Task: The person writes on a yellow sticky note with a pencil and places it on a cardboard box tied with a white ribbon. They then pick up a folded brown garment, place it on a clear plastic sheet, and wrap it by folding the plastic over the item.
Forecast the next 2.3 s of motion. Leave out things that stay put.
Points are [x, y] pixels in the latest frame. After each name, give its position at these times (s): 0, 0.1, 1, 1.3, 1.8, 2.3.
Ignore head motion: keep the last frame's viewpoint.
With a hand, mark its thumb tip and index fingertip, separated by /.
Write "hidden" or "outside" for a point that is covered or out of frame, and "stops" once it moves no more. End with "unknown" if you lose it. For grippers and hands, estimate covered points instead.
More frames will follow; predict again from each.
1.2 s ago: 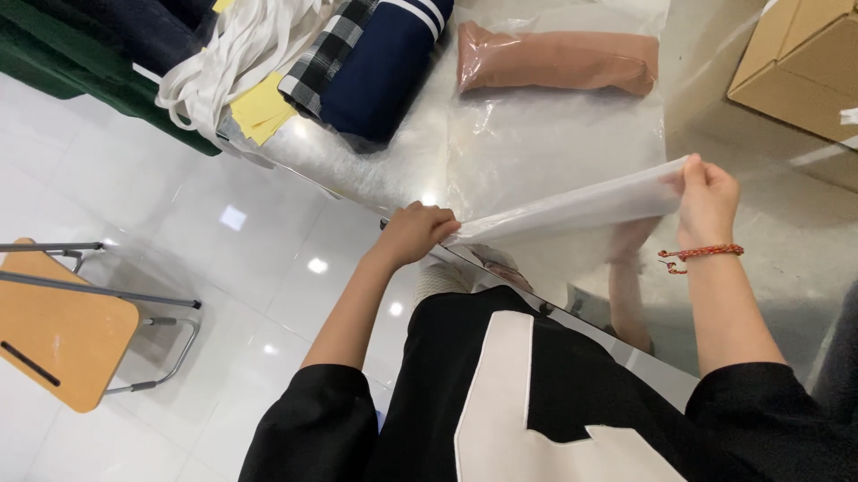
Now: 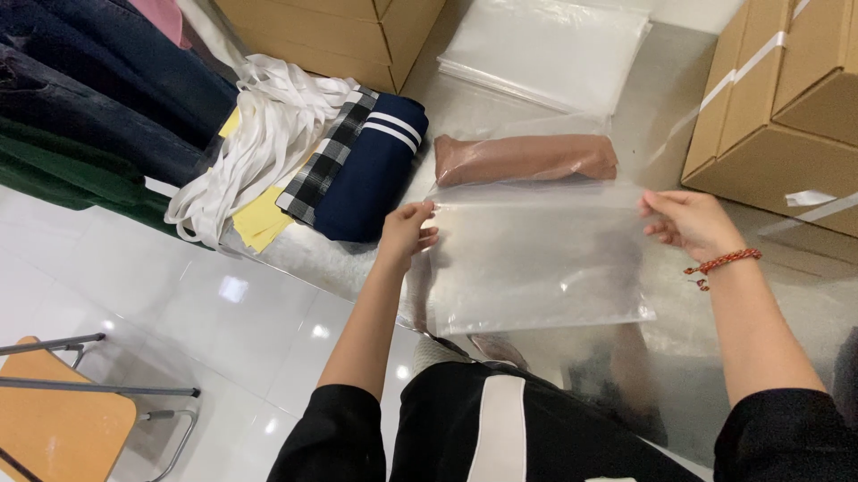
clear plastic sheet: [534, 244] [534, 220] [546, 257] [544, 261] [542, 261] [556, 272]
folded brown garment: [526, 159] [526, 159] [526, 159] [526, 159] [529, 221] [558, 240]
left hand: [430, 202]/[433, 209] [426, 170]/[431, 178] [443, 295]/[455, 311] [424, 243]/[427, 252] [436, 216]/[441, 226] [449, 205]/[462, 220]
right hand: [644, 195]/[641, 203] [654, 165]/[652, 177] [656, 277]/[650, 297] [653, 231]/[649, 239] [596, 210]/[613, 209] [639, 234]/[639, 223]

